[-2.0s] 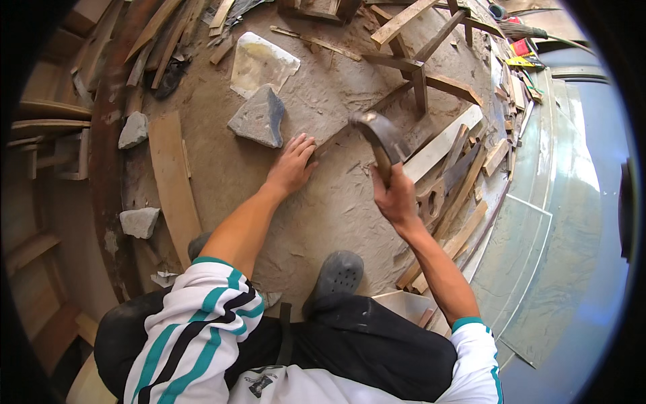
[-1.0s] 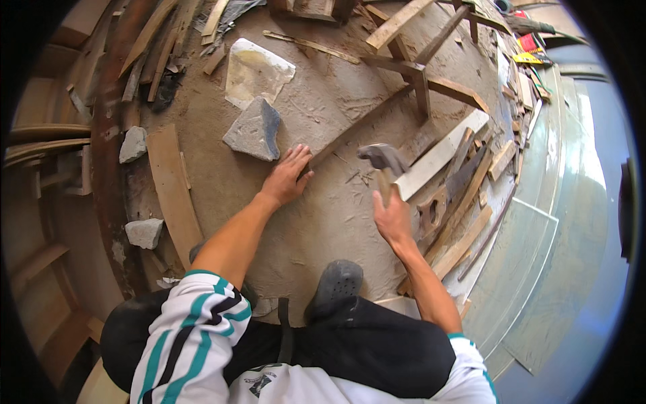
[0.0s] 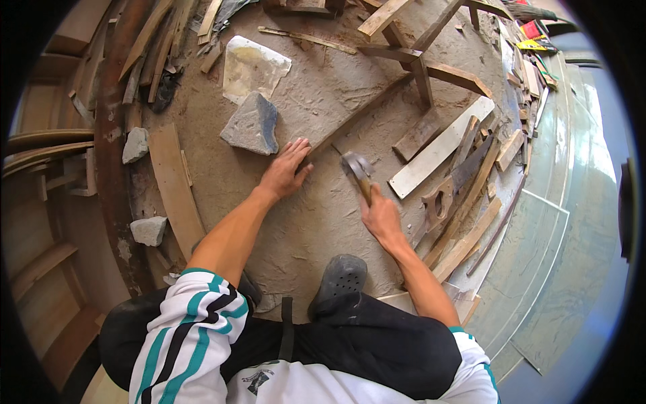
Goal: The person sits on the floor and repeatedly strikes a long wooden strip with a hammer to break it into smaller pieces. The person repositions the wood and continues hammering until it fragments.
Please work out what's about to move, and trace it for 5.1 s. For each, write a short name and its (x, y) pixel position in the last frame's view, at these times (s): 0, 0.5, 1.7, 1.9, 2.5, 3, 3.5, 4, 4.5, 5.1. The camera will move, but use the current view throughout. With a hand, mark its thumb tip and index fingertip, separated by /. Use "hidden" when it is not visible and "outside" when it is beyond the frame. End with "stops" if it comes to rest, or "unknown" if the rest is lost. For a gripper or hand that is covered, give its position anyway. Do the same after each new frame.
claw hammer with wooden handle: (362, 180) (370, 174) (391, 188) (384, 175) (361, 151) (368, 150) (367, 136) (384, 156) (370, 175) (387, 195)
left hand: (309, 166)/(309, 146) (309, 164)/(308, 145) (305, 160)/(305, 148) (311, 169)/(309, 151) (309, 173)/(309, 154) (311, 172)/(311, 153) (312, 172)/(311, 152) (308, 173)/(307, 153) (310, 172)/(309, 151) (305, 171)/(303, 159)
right hand: (362, 201)/(370, 191) (366, 191)/(375, 179) (383, 205)/(395, 197) (379, 193)/(391, 187) (362, 176)/(376, 169) (373, 177)/(388, 166) (363, 168)/(376, 157) (364, 176)/(376, 169) (359, 192)/(368, 198) (378, 208)/(385, 215)

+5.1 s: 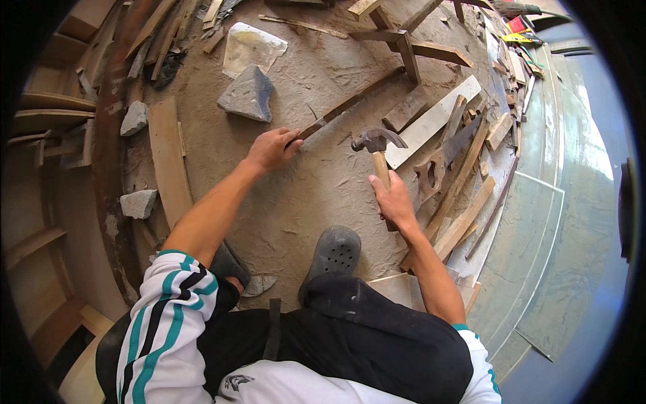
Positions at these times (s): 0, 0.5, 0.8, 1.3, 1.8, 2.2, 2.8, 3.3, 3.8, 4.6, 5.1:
claw hammer with wooden handle: (380, 164) (374, 161) (356, 128) (340, 106) (340, 119) (334, 129) (343, 102) (341, 110) (369, 130) (396, 147) (373, 150)
long dark brown wooden strip: (309, 131) (311, 139) (306, 144) (306, 148) (310, 145) (313, 144) (311, 142) (312, 140) (311, 136) (316, 146) (311, 142)
left hand: (298, 144)/(297, 133) (303, 153)/(300, 139) (301, 157)/(299, 141) (302, 160)/(300, 145) (303, 159)/(301, 143) (305, 157)/(304, 140) (303, 158)/(304, 139) (304, 156)/(304, 139) (302, 150)/(301, 132) (308, 163)/(307, 143) (301, 152)/(302, 141)
right hand: (371, 176)/(379, 185) (365, 174)/(374, 183) (351, 143)/(361, 143) (336, 124)/(347, 122) (339, 136)/(348, 131) (338, 146)/(352, 139) (335, 122)/(350, 120) (339, 123)/(354, 125) (363, 142)/(374, 152) (390, 158)/(398, 174) (366, 163)/(376, 175)

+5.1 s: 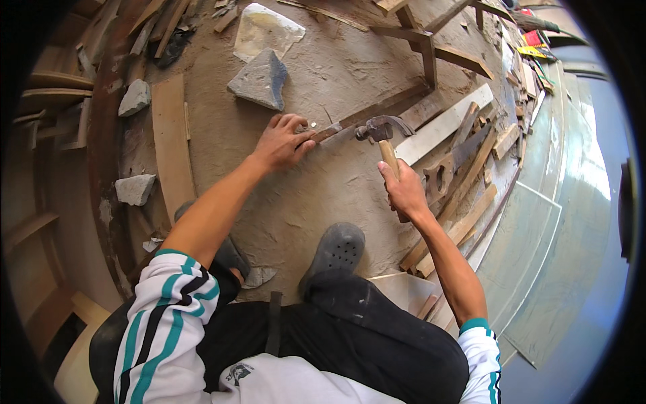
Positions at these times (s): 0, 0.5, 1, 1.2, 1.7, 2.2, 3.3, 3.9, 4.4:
claw hammer with wooden handle: (387, 149) (353, 120) (356, 94) (355, 122) (373, 94) (350, 119) (402, 137) (362, 151) (388, 119)
long dark brown wooden strip: (323, 134) (321, 139) (319, 141) (325, 138) (320, 138) (322, 139) (322, 121) (317, 122) (312, 119)
left hand: (312, 144)/(313, 132) (312, 153)/(313, 137) (309, 155)/(311, 140) (315, 152)/(316, 138) (309, 153)/(310, 139) (313, 153)/(314, 137) (312, 137)/(311, 114) (305, 128)/(307, 118) (305, 136)/(304, 114)
right hand: (380, 162)/(387, 174) (355, 137)/(366, 135) (353, 116)/(368, 112) (359, 136)/(369, 135) (364, 116)/(375, 116) (354, 139)/(367, 134) (395, 146)/(399, 163) (345, 147)/(334, 157) (363, 127)/(368, 134)

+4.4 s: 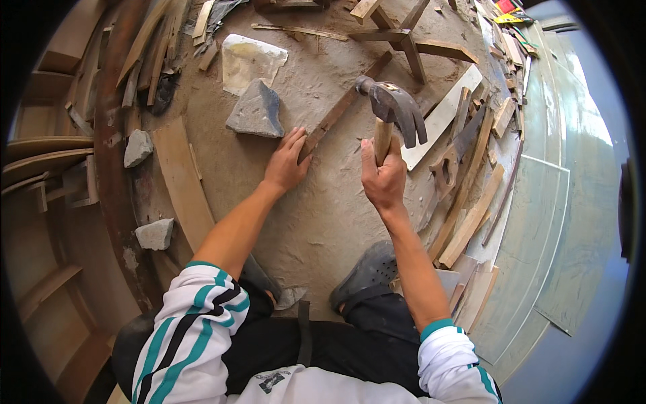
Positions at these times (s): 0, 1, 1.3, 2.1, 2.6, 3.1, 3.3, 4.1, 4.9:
claw hammer with wooden handle: (385, 129) (357, 133) (360, 141) (402, 157) (381, 166) (375, 170) (371, 171) (371, 184) (370, 190)
long dark brown wooden strip: (313, 139) (316, 140) (312, 139) (305, 137) (280, 115) (303, 115) (311, 102) (367, 109) (356, 115)
short brown wooden block: (424, 100) (424, 100) (424, 100) (424, 100) (424, 100) (424, 100) (424, 100) (424, 100) (366, 132)
left hand: (309, 157)/(304, 136) (308, 154)/(304, 134) (308, 156)/(304, 136) (297, 148)/(291, 148) (275, 133)/(267, 117) (295, 136)/(284, 108) (300, 119)/(293, 98) (360, 122)/(348, 108) (352, 129)/(339, 118)
right hand: (363, 143)/(369, 147) (350, 150)/(361, 146) (349, 158)/(358, 156) (397, 173)/(407, 174) (377, 179)/(387, 184) (371, 183)/(379, 186) (368, 185)/(376, 185) (369, 184)/(387, 190) (352, 139)/(373, 125)

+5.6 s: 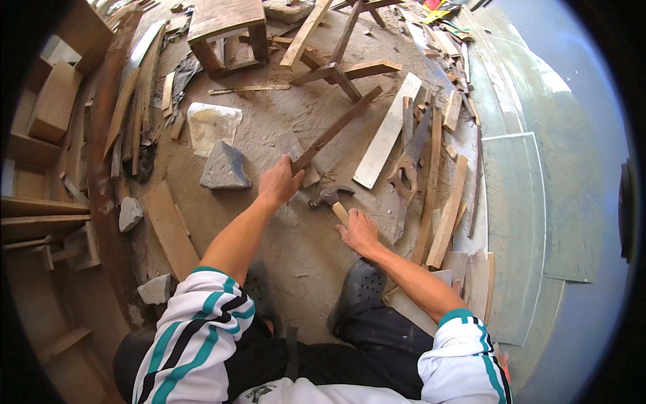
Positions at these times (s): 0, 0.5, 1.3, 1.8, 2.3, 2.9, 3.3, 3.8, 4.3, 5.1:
claw hammer with wooden handle: (340, 211) (368, 199) (376, 153) (356, 142) (354, 144) (352, 134) (349, 133) (362, 137) (350, 146) (374, 180)
long dark brown wooden strip: (304, 160) (315, 156) stops
left hand: (302, 172)/(286, 166) (316, 182)/(301, 165) (312, 167)/(295, 167) (308, 175)/(296, 169) (306, 175)/(300, 170) (300, 175)/(298, 172) (301, 175)/(298, 172) (301, 173)/(299, 172) (305, 173)/(301, 169) (312, 168)/(298, 169)
right hand: (337, 228)/(350, 213) (379, 212)/(386, 202) (374, 167)/(378, 167) (354, 155)/(360, 148) (353, 154)/(360, 150) (350, 147)/(358, 144) (347, 148)/(357, 143) (352, 152)/(358, 150) (347, 157)/(356, 158) (374, 195)/(382, 197)

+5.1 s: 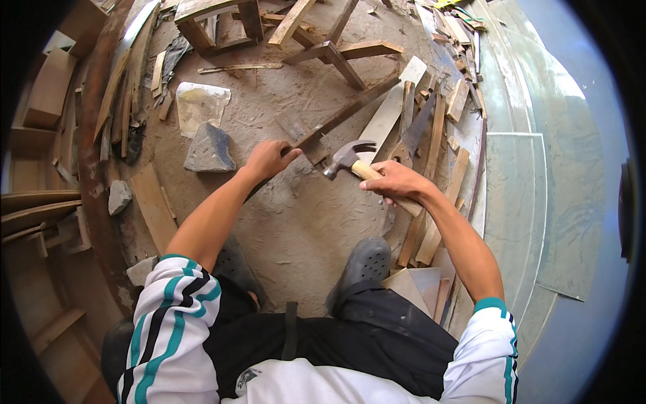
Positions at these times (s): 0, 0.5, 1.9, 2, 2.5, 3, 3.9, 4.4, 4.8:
claw hammer with wooden handle: (363, 170) (331, 169) (319, 141) (317, 143) (314, 144) (312, 143) (308, 141) (314, 129) (307, 132)
long dark brown wooden strip: (306, 142) (299, 145) (274, 165) stops
small brown wood scrap: (166, 106) (166, 106) (166, 106) (166, 106) (167, 103) (190, 88) (277, 142) (273, 149) (277, 154)
left hand: (300, 152)/(287, 152) (293, 149)/(286, 144) (252, 126)/(247, 122) (239, 113)/(235, 110) (182, 111)/(171, 103) (189, 91)/(185, 95) (275, 143)/(268, 146) (288, 153)/(279, 140) (288, 159)/(276, 144)
right hand: (362, 186)/(371, 188) (334, 190)/(345, 186) (330, 145)/(328, 148) (328, 147)/(330, 151) (326, 150)/(325, 150) (320, 146)/(324, 149) (319, 144)/(321, 147) (340, 113)/(337, 118) (324, 118)/(329, 123)

